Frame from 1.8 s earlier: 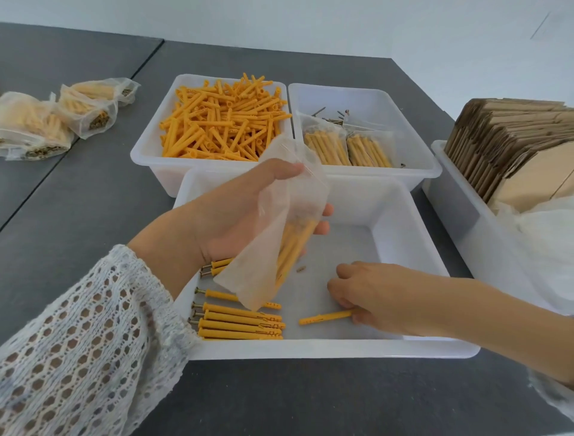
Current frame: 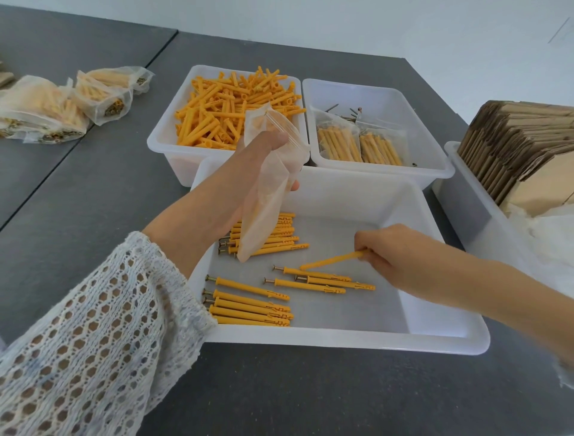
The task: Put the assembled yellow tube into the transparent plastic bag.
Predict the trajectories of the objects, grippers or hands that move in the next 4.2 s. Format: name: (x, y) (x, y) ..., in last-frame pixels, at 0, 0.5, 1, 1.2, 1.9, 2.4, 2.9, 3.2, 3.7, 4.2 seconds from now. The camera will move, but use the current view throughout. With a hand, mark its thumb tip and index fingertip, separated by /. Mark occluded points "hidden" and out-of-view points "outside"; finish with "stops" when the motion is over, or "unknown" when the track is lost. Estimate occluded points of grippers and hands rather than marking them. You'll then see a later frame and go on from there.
transparent plastic bag: hidden (270, 181) (270, 181) (270, 181) (285, 188) (290, 196) (281, 188) (280, 187) (282, 190) (287, 199)
yellow tube with screw: (336, 259) (359, 208) (366, 163) (369, 144) (380, 76) (295, 227) hidden hidden hidden hidden
pair of yellow tubes with screws: (321, 285) (321, 285) (321, 285) (321, 285) (321, 285) (321, 285) (310, 288) (291, 282) (394, 186) (334, 108)
right hand: (362, 247)/(361, 257) (373, 184)/(361, 187) (287, 270)/(295, 265) (289, 271)/(300, 262) (399, 45)/(394, 63) (319, 120)/(304, 132) (314, 305)/(315, 281) (294, 276)/(290, 262) (384, 183)/(383, 189) (316, 118)/(309, 123)

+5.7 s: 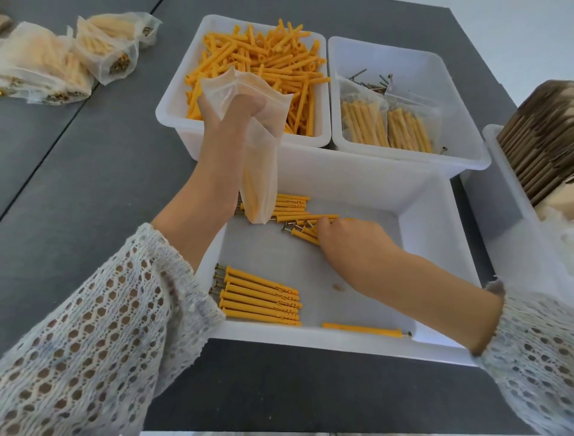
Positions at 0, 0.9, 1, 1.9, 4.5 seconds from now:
transparent plastic bag: (257, 139) (284, 182) (289, 188) (288, 180) (286, 187)
bunch of yellow tubes with screws: (311, 234) (422, 143) (427, 124) hidden hidden
yellow tube with screw: hidden (310, 213) (310, 213) (310, 213) (355, 216)
left hand: (258, 104)/(238, 96) (312, 157)/(316, 136) (317, 165)/(329, 151) (304, 154)/(318, 136) (321, 174)/(321, 140)
right hand: (341, 252)/(329, 230) (408, 140)/(402, 155) (416, 116)/(408, 131) (338, 239)/(338, 224) (392, 231)/(374, 216)

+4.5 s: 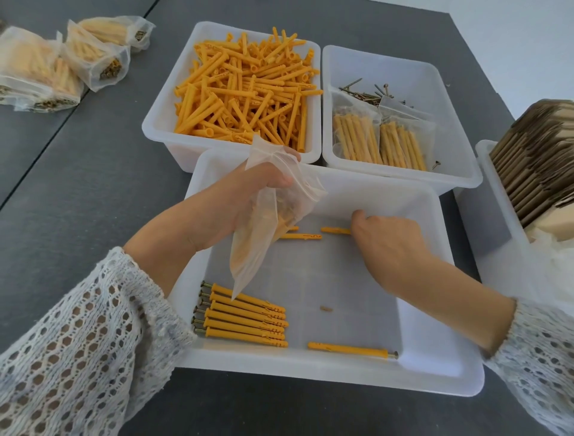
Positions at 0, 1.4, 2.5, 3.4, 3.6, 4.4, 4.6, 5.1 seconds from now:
transparent plastic bag: (271, 209) (265, 190) (251, 177) (248, 173) (248, 175) (238, 166) (259, 182) (241, 168)
yellow tube: (351, 350) (340, 355) (317, 254) (303, 278) (284, 272) (294, 264) (296, 262) (302, 257)
left hand: (305, 199)/(309, 159) (277, 164)/(295, 149) (253, 138)/(270, 141) (246, 134)/(265, 136) (245, 133)/(263, 136) (237, 124)/(246, 132) (282, 149)/(275, 140) (240, 128)/(263, 137)
right hand: (382, 248)/(364, 232) (338, 352)/(334, 330) (329, 255)/(327, 251) (322, 278)/(327, 282) (299, 273)/(304, 275) (262, 234)/(268, 240) (259, 221)/(271, 232) (300, 256)/(310, 240)

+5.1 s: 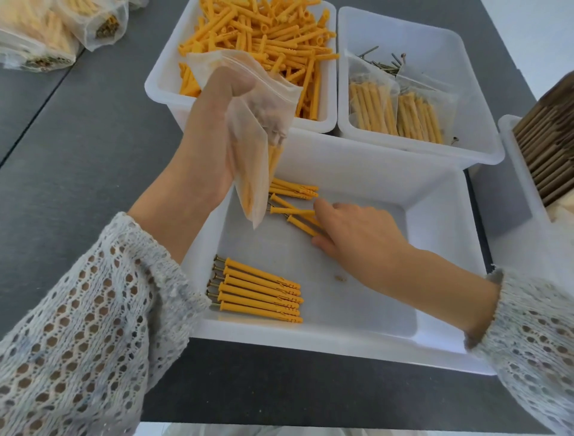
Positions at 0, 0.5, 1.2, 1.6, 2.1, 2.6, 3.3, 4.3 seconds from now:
transparent plastic bag: (256, 130) (250, 125) (241, 117) (291, 114) (284, 126) (304, 166) (289, 168) (279, 156)
yellow tube: (312, 233) (303, 219) (323, 227) (352, 232) (370, 175) (414, 106) (360, 92) (298, 48)
yellow tube with screw: (294, 209) (293, 206) (325, 219) (328, 203) (375, 141) (454, 50) hidden hidden
yellow tube with screw: (296, 211) (295, 200) (299, 218) (308, 216) (305, 209) (305, 209) (305, 209) (313, 210)
left hand: (254, 86)/(282, 93) (244, 79)/(265, 85) (228, 72)/(252, 77) (303, 68)/(331, 82) (297, 84)/(314, 86) (349, 131)/(342, 94) (324, 140)/(326, 100) (295, 95)/(307, 115)
right hand: (310, 231)/(321, 216) (315, 216)/(316, 214) (329, 230)/(330, 224) (338, 216)/(350, 218) (360, 165)/(368, 167) (419, 80)/(403, 91) (360, 79)/(344, 73) (305, 236)/(287, 229)

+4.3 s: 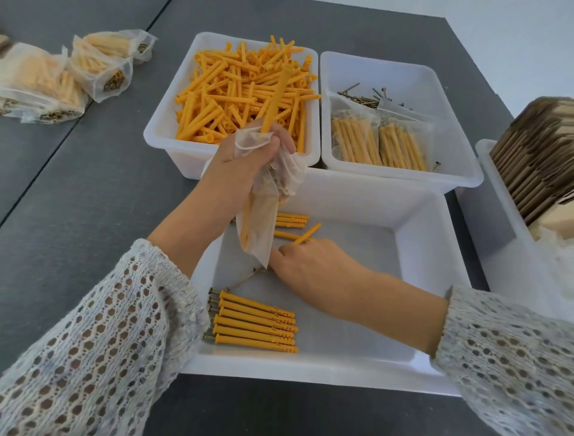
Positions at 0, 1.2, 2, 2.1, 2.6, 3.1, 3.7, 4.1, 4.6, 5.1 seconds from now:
transparent plastic bag: (265, 191) (265, 191) (275, 208) (274, 209) (273, 209) (271, 208) (273, 211) (269, 193) (247, 174) (245, 172)
yellow tube: (276, 99) (273, 99) (303, 129) (305, 130) (299, 130) (296, 130) (293, 149) hidden hidden hidden
long metal screw: hidden (372, 330) (393, 18) (378, 25) (365, 36) (319, 80) (303, 122) hidden hidden hidden
yellow tube with screw: (301, 239) (347, 260) (347, 260) (347, 260) (347, 260) (347, 260) (347, 260) (347, 260) (342, 261) (312, 244)
left hand: (277, 137)/(289, 155) (278, 136)/(289, 151) (296, 157)/(308, 176) (296, 157)/(308, 176) (294, 157)/(307, 175) (294, 155)/(307, 175) (318, 171)/(312, 154) (293, 144)/(297, 131) (246, 105)/(253, 111) (244, 108)/(248, 108)
right hand: (297, 264)/(280, 258) (350, 335)/(379, 313) (410, 3)/(390, 28) (393, 15)/(373, 33) (381, 22)/(361, 40) (302, 85)/(306, 92) (289, 133)/(305, 114) (358, 240)/(343, 238) (344, 261)/(336, 262) (315, 240)/(313, 239)

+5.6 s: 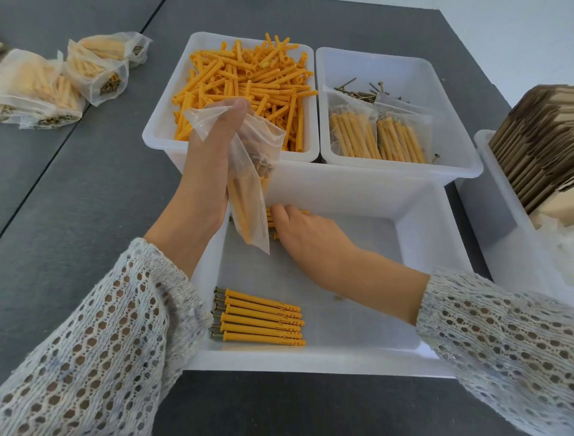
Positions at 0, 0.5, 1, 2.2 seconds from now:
transparent plastic bag: (248, 173) (249, 171) (267, 193) (270, 210)
yellow tube with screw: (329, 209) (353, 165) (391, 92) hidden
left hand: (243, 106)/(248, 107) (248, 107)/(251, 108) (293, 140)/(295, 124) (310, 157)/(287, 124)
right hand: (301, 239)/(280, 218) (324, 256)/(320, 253) (399, 55)/(400, 68) (268, 144)/(266, 148)

